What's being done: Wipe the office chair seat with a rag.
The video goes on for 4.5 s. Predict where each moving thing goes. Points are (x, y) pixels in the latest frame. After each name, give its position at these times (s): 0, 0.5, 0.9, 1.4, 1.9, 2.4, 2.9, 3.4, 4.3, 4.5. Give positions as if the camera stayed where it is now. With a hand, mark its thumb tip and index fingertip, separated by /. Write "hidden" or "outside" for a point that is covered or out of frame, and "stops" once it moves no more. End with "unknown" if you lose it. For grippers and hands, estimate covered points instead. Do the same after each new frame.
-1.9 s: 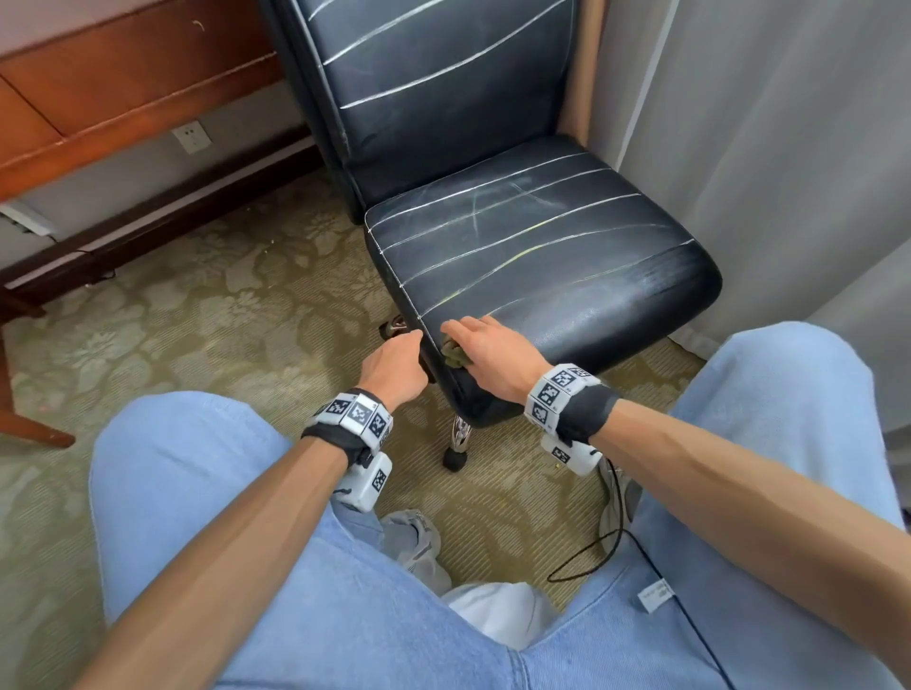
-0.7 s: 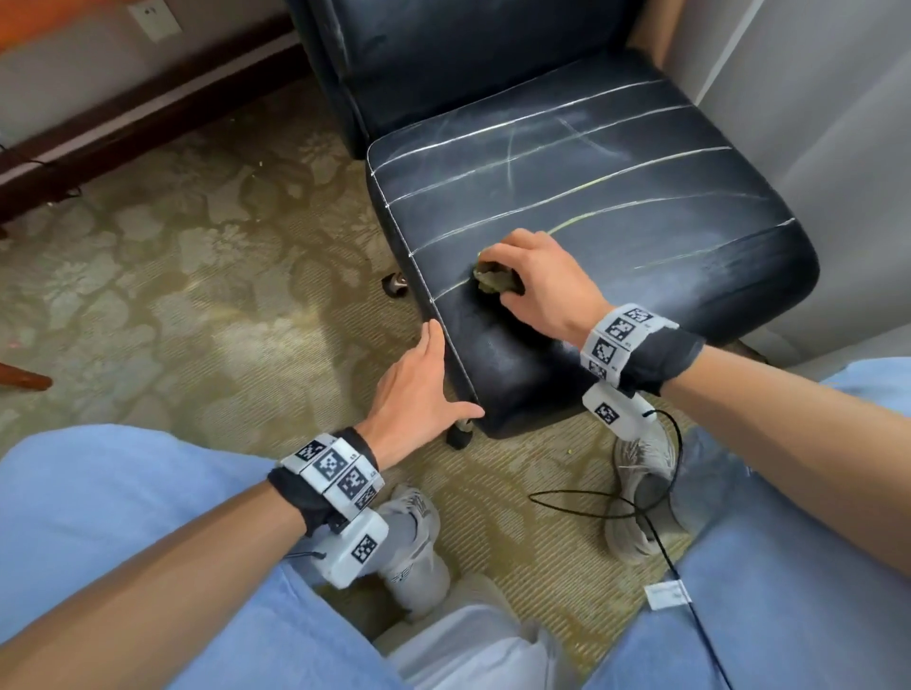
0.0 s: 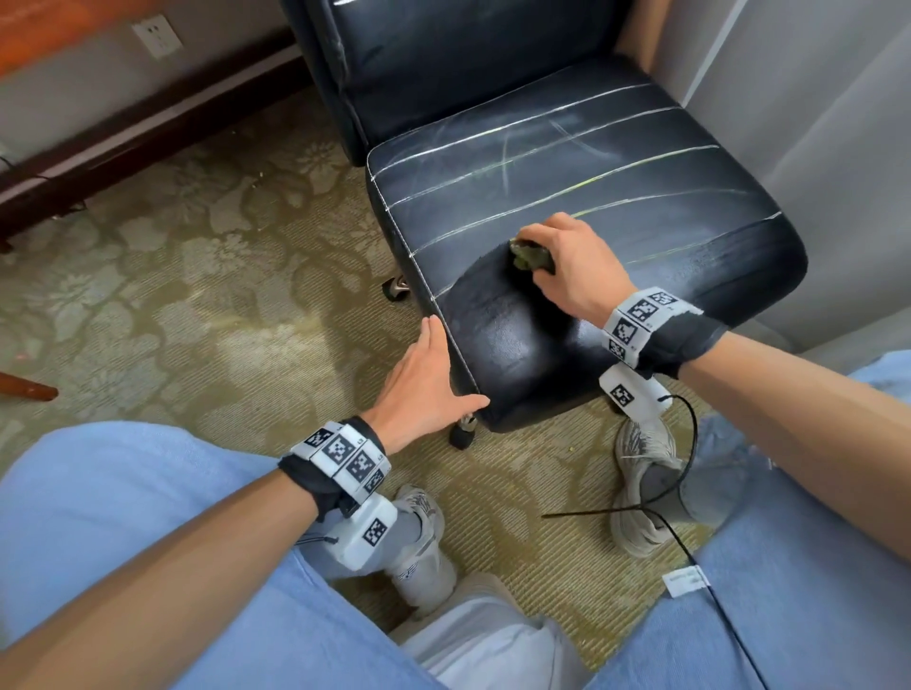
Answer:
olive green rag: (530, 256) (559, 272) (527, 313) (608, 263) (580, 303) (649, 271) (629, 296) (587, 368) (606, 363) (657, 332)
black leather office chair: (544, 178) (559, 176) (568, 182) (573, 183) (592, 182) (584, 178) (580, 181) (585, 192) stops
left hand: (490, 401)/(432, 312) (470, 395)/(423, 317) (495, 371)/(483, 304) (485, 369)/(478, 303) (514, 355)/(518, 308) (503, 371)/(536, 310) (463, 337)/(510, 291) (487, 344)/(491, 292) (496, 356)/(472, 286) (492, 351)/(465, 280)
right hand: (545, 278)/(521, 246) (571, 291)/(552, 259) (550, 335)/(519, 309) (626, 281)/(601, 252) (602, 320)/(568, 294) (671, 288)/(639, 260) (654, 315)/(617, 291) (606, 396)/(576, 386) (618, 390)/(592, 369) (666, 359)/(642, 325)

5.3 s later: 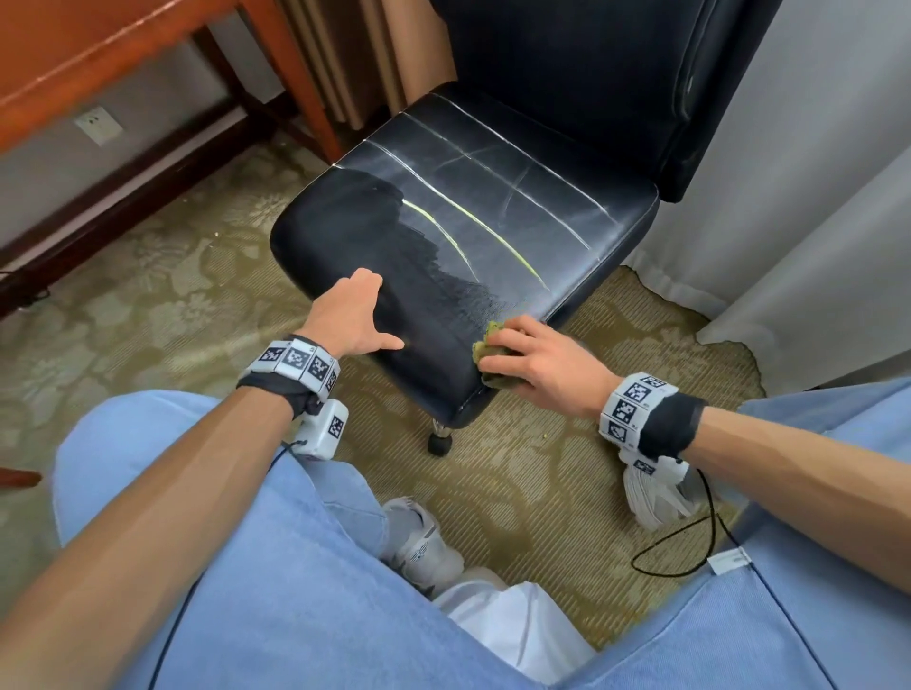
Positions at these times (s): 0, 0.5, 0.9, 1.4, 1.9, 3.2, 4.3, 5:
olive green rag: (492, 356) (466, 390) (570, 273) (549, 266) (510, 297) (483, 245) (438, 232) (407, 247)
black leather office chair: (481, 199) (485, 198) (484, 198) (483, 196) (478, 190) (472, 184) (465, 183) (465, 183)
left hand: (404, 345)/(373, 287) (405, 341)/(378, 296) (430, 344)/(409, 292) (442, 345)/(415, 297) (445, 328)/(429, 278) (414, 316)/(407, 255) (429, 329)/(417, 264) (378, 322)/(363, 260)
right hand: (504, 384)/(483, 369) (481, 403)/(466, 407) (583, 294)/(556, 266) (564, 280)/(536, 258) (520, 309)/(493, 295) (504, 251)/(472, 240) (455, 238)/(428, 234) (430, 249)/(396, 252)

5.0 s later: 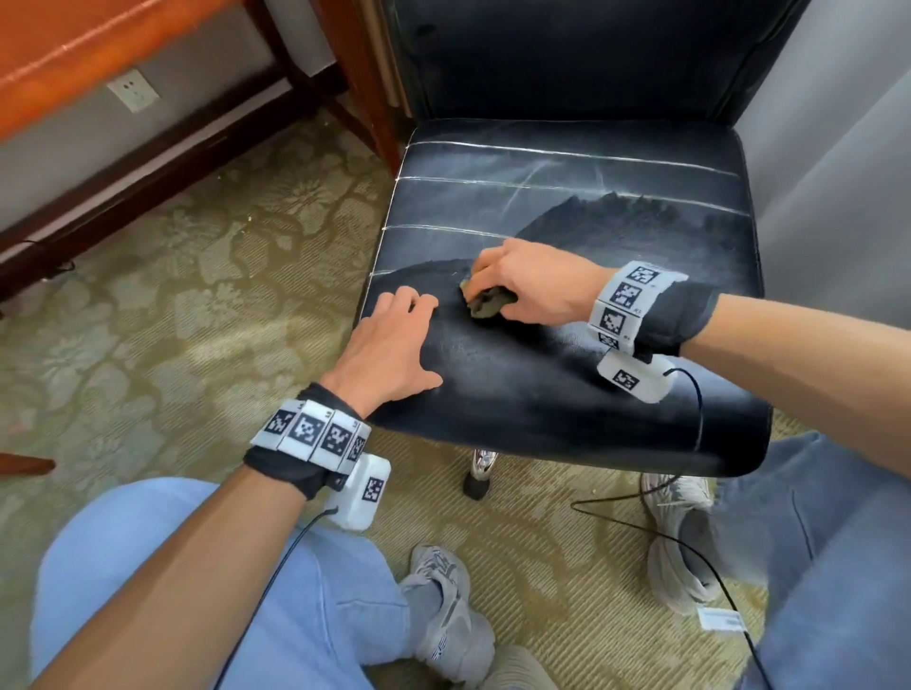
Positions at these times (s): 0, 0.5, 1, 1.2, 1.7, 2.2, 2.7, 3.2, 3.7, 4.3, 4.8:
olive green rag: (485, 299) (520, 231) (513, 231) (451, 303) (464, 294) (445, 276) (432, 366) (430, 322) (492, 411) (462, 383) (503, 391)
black leather office chair: (567, 228) (567, 227) (546, 223) (543, 223) (535, 230) (539, 228) (536, 229) (524, 240) (516, 251) (517, 245) (507, 252)
left hand: (440, 384)/(428, 306) (458, 396)/(440, 319) (448, 418)/(463, 345) (463, 437)/(476, 358) (454, 411)/(456, 372) (389, 381)/(388, 324) (383, 388)/(399, 326) (371, 371)/(395, 328) (396, 377)/(401, 333) (392, 377)/(415, 352) (412, 384)/(440, 370)
right hand: (514, 306)/(471, 303) (504, 249)/(506, 240) (518, 248)/(510, 223) (471, 311)/(444, 297) (482, 302)/(450, 289) (464, 282)/(436, 274) (449, 365)/(414, 362) (453, 321)/(423, 315) (513, 434)/(489, 430) (491, 398)/(458, 400) (529, 423)/(495, 412)

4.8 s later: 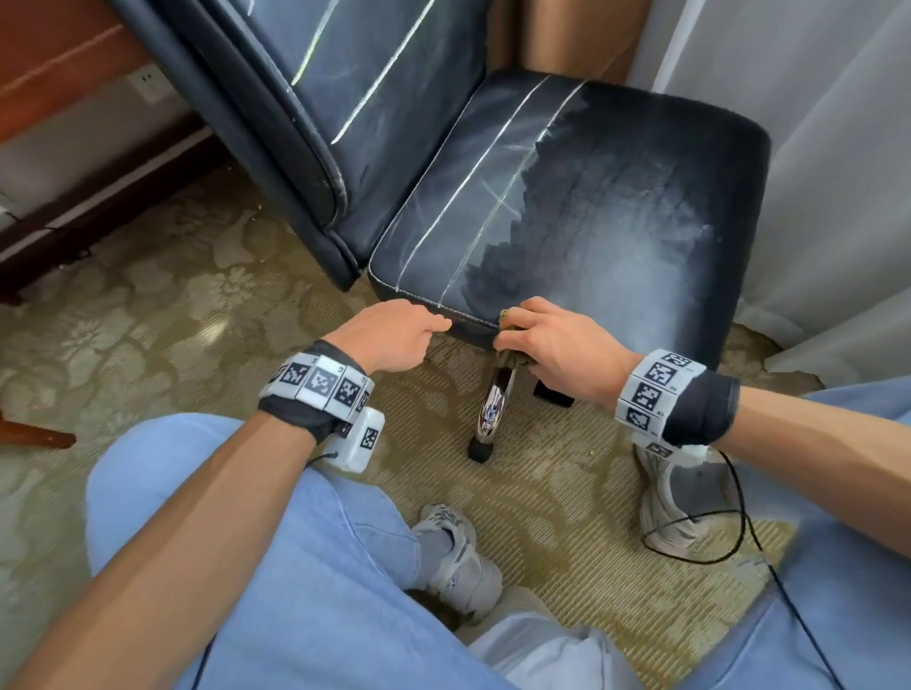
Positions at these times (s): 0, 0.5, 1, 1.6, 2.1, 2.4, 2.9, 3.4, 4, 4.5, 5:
olive green rag: (510, 330) (535, 340) (508, 303) (457, 341) (449, 300) (431, 300) (423, 360) (525, 256) (503, 292) (504, 296) (503, 206)
left hand: (428, 322)/(452, 315) (465, 383)/(477, 363) (437, 384)/(433, 332) (427, 386)/(432, 348) (425, 407)/(430, 351) (428, 410)/(431, 350) (431, 421)/(430, 369) (439, 420)/(437, 347) (412, 367)/(399, 330) (488, 328)/(424, 299) (455, 305)/(402, 259)
right hand: (533, 359)/(502, 349) (558, 346)/(522, 335) (533, 309)/(506, 292) (480, 364)/(451, 352) (462, 314)/(446, 289) (448, 307)/(423, 288) (440, 363)/(417, 354) (540, 271)/(525, 250) (511, 289)/(490, 281) (523, 308)/(488, 280) (524, 216)/(500, 205)

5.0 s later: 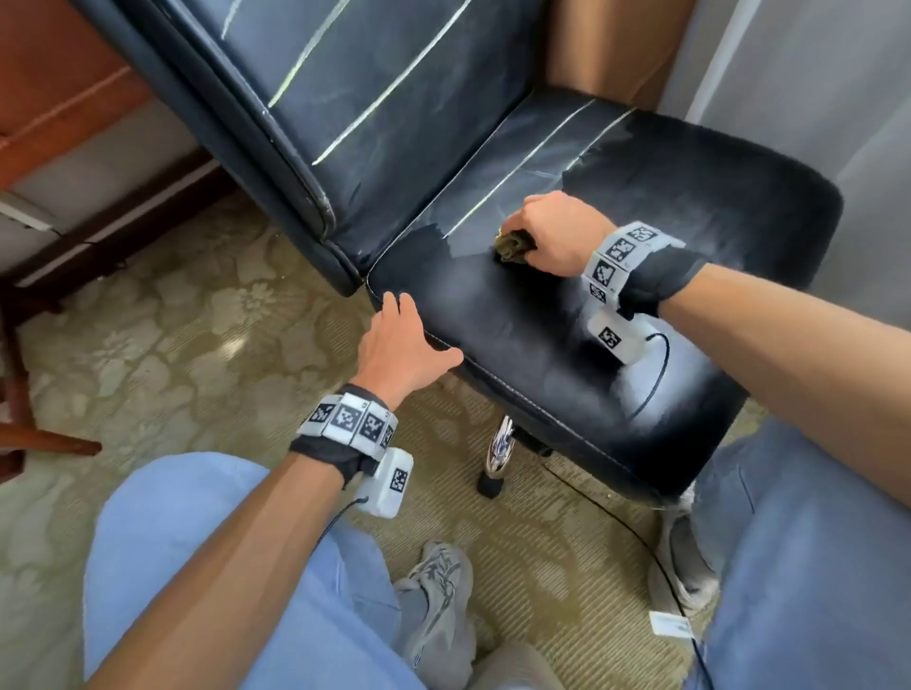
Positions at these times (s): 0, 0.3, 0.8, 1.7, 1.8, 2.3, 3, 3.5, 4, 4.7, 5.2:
olive green rag: (512, 246) (477, 283) (572, 197) (713, 190) (707, 209) (625, 370) (628, 375) (791, 278) (660, 330) (626, 334) (668, 288)
black leather office chair: (534, 235) (548, 227) (551, 221) (588, 210) (595, 214) (624, 235) (645, 241) (627, 242) (628, 240) (626, 239) (619, 230)
left hand: (458, 350)/(405, 299) (489, 342)/(443, 321) (469, 329)/(440, 307) (481, 351)/(477, 279) (464, 341)/(467, 272) (551, 406)/(522, 345) (576, 423)/(549, 336) (540, 421)/(530, 330) (543, 423)/(531, 334) (576, 420)/(556, 347) (582, 363)/(585, 282)
right hand: (534, 258)/(510, 244) (502, 280)/(463, 275) (588, 210)/(573, 202) (722, 210)/(714, 188) (728, 229)/(704, 204) (660, 385)/(613, 357) (667, 391)/(621, 360) (826, 312)/(797, 267) (705, 350)/(658, 318) (654, 340)/(613, 322) (699, 295)/(654, 282)

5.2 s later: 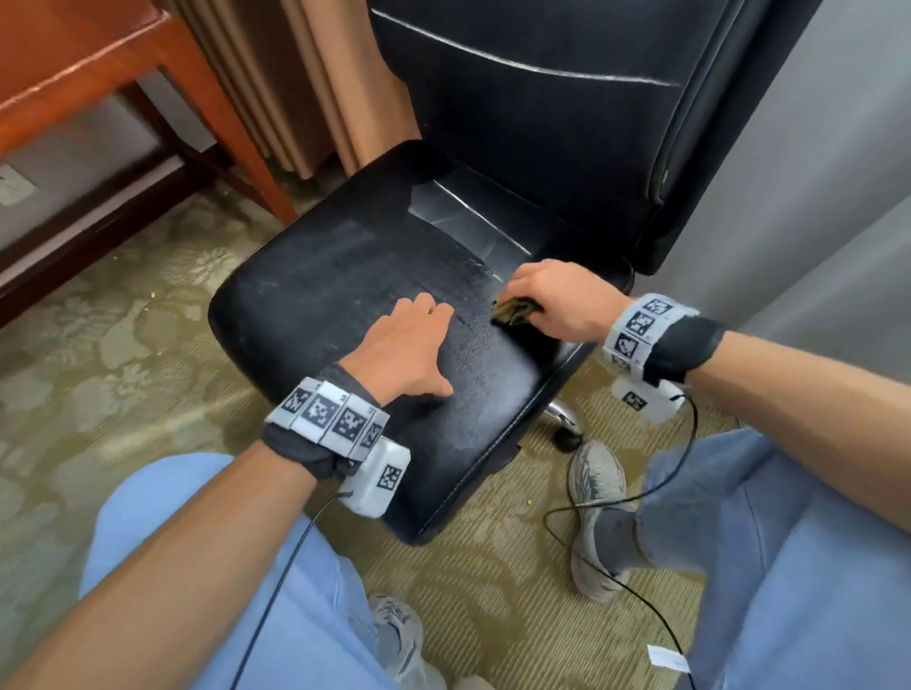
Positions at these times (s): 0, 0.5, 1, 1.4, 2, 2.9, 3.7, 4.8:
olive green rag: (514, 310) (530, 229) (481, 256) (492, 217) (456, 214) (426, 318) (521, 332) (405, 379)
black leather office chair: (458, 267) (459, 261) (456, 264) (446, 262) (443, 264) (426, 247) (397, 268) (370, 284)
left hand: (451, 392)/(443, 317) (432, 408)/(429, 322) (455, 403)/(438, 318) (406, 368)/(383, 293) (377, 376)/(336, 311) (421, 392)/(372, 350) (338, 415)/(331, 358) (359, 427)/(344, 374)
right hand: (539, 312)/(502, 306) (550, 236)/(521, 231) (504, 260)/(472, 253) (511, 222)/(490, 223) (474, 221)/(454, 221) (452, 317)/(418, 318) (547, 355)/(523, 324) (440, 378)/(398, 371)

